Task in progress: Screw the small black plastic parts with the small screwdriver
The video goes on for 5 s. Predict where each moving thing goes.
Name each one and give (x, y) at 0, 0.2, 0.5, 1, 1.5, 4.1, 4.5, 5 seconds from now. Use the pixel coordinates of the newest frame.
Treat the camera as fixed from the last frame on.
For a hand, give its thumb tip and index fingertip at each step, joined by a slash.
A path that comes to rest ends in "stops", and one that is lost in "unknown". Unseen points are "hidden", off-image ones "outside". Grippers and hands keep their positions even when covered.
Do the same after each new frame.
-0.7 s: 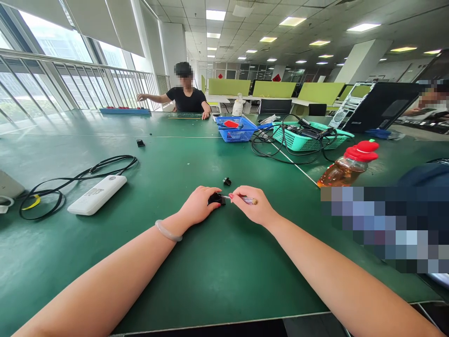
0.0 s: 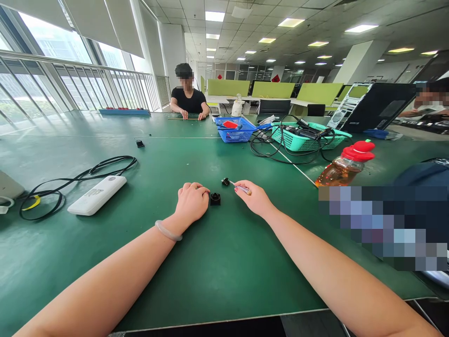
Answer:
small silver screwdriver: (241, 187) (239, 188) (237, 190) (244, 187) (245, 187) (237, 195) (237, 195) (239, 192)
black plastic housing: (215, 198) (214, 198) (205, 193) (207, 195) (213, 196) hidden hidden hidden
small round black plastic insert: (225, 182) (224, 183) (218, 185) (215, 191) hidden hidden hidden hidden
black plastic housing: hidden hidden hidden hidden hidden (66, 250) (78, 249) (211, 206)
left hand: (206, 192)/(210, 193) (220, 201)/(221, 193) (208, 194)/(208, 190) (218, 198)/(216, 183) (216, 199)/(217, 196) (58, 254)/(75, 232) (77, 253)/(86, 236) (210, 211)/(215, 203)
right hand: (235, 189)/(234, 188) (234, 191)/(232, 187) (233, 192)/(230, 190) (245, 178)/(240, 187) (247, 178)/(241, 187) (237, 190)/(233, 197) (236, 190)/(233, 196) (233, 193)/(232, 195)

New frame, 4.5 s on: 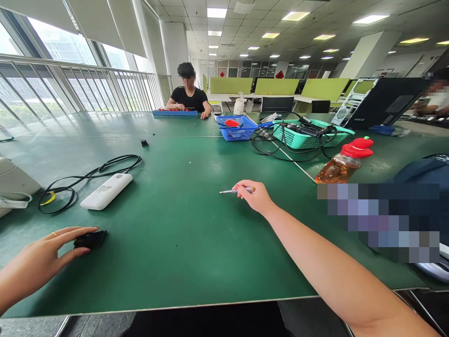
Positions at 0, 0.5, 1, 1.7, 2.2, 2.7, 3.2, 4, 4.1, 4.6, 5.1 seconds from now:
small silver screwdriver: (237, 191) (238, 188) (240, 191) (234, 201) (231, 209) (228, 214) (231, 213) (231, 207) (232, 205) (239, 191) (243, 188)
black plastic housing: (91, 240) (212, 201) (216, 193) stops
left hand: (91, 243)/(98, 228) (211, 206)/(216, 199) (218, 197)/(221, 189) (217, 197)/(222, 187) (217, 196)/(222, 187) (217, 196)/(222, 186) (217, 197)/(221, 187) (218, 197)/(221, 186) (218, 197)/(221, 186) (219, 199)/(220, 182) (218, 201)/(222, 186)
right hand: (236, 186)/(233, 192) (233, 189)/(232, 191) (233, 189)/(235, 197) (226, 202)/(229, 207) (223, 207)/(225, 210) (230, 211)/(229, 217) (220, 216)/(229, 214) (223, 206)/(229, 210) (224, 203)/(229, 208) (231, 190)/(234, 195) (234, 181)/(238, 192)

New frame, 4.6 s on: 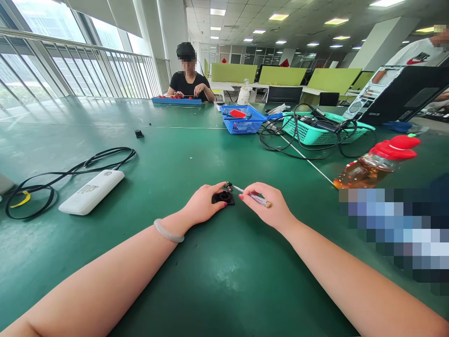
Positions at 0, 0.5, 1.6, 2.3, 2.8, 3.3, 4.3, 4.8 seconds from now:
small silver screwdriver: (253, 197) (257, 193) (246, 211) (259, 194) (247, 192) (249, 194) (252, 196) (254, 195)
black plastic housing: (223, 198) (224, 198) (223, 199) (223, 197) (224, 197) (212, 191) (187, 220) (87, 229)
left hand: (225, 203)/(226, 183) (224, 205)/(229, 188) (225, 206)/(228, 189) (215, 191)/(222, 178) (220, 194)/(221, 188) (217, 195)/(216, 187) (193, 225)/(195, 221) (87, 230)/(95, 216)
right hand: (243, 195)/(245, 201) (247, 185)/(250, 197) (234, 211)/(238, 218) (249, 191)/(248, 197) (243, 194)/(239, 190) (242, 193)/(239, 195) (249, 189)/(246, 201) (250, 188)/(247, 199)

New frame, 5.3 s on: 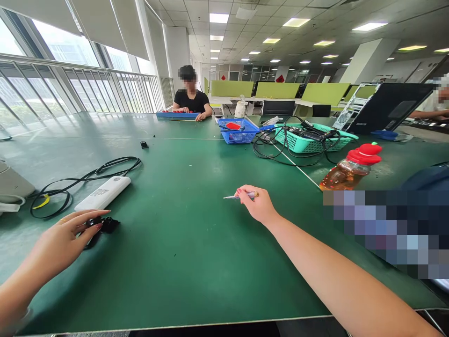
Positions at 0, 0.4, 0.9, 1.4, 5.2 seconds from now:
left hand: (103, 222)/(108, 214) (108, 219)/(114, 211) (106, 224)/(108, 218) (105, 223)/(105, 218) (106, 239)/(121, 229)

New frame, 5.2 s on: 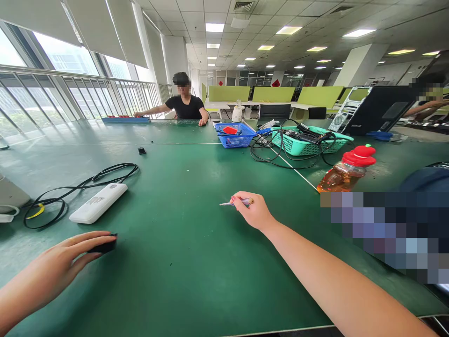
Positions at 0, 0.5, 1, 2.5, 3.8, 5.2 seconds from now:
small silver screwdriver: (237, 202) (241, 194) (235, 215) (233, 218) (233, 210) (235, 212)
black plastic housing: (104, 247) (219, 207) stops
small round black plastic insert: hidden hidden hidden hidden (222, 194) (232, 192)
left hand: (101, 249)/(116, 238) (217, 208)/(226, 196) (217, 208)/(220, 192) (217, 207)/(221, 197) (219, 207)/(224, 192) (219, 210)/(223, 193)
right hand: (234, 198)/(233, 208) (238, 191)/(233, 195) (227, 214)/(229, 219) (225, 215)/(229, 220) (226, 209)/(227, 211) (224, 210)/(229, 217)

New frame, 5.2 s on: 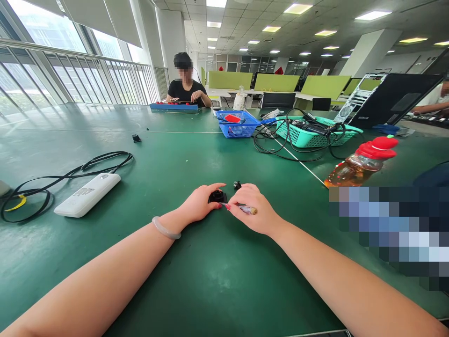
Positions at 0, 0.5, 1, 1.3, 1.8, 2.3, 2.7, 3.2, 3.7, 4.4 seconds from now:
small silver screwdriver: (240, 207) (239, 206) (243, 204) (242, 200) (253, 189) (254, 185) (247, 190) (252, 193) (252, 192) (255, 194)
black plastic housing: (218, 198) (218, 198) (218, 198) (218, 198) (217, 196) (214, 194) (218, 196) (217, 201) (219, 203) (176, 238)
small round black plastic insert: (237, 185) (237, 185) (237, 185) (237, 185) (237, 185) (235, 185) (225, 191) (223, 198) hidden hidden
left hand: (220, 204)/(225, 185) (219, 204)/(225, 186) (221, 205)/(225, 187) (220, 203)/(226, 188) (207, 188)/(214, 179) (221, 195)/(220, 185) (220, 202)/(226, 194) (224, 206)/(227, 195) (225, 207)/(229, 198) (185, 240)/(189, 230)
right hand: (228, 205)/(233, 213) (226, 207)/(231, 213) (232, 202)/(235, 210) (231, 197)/(233, 206) (251, 180)/(244, 193) (252, 175)/(246, 187) (243, 182)/(239, 194) (251, 180)/(245, 197) stops

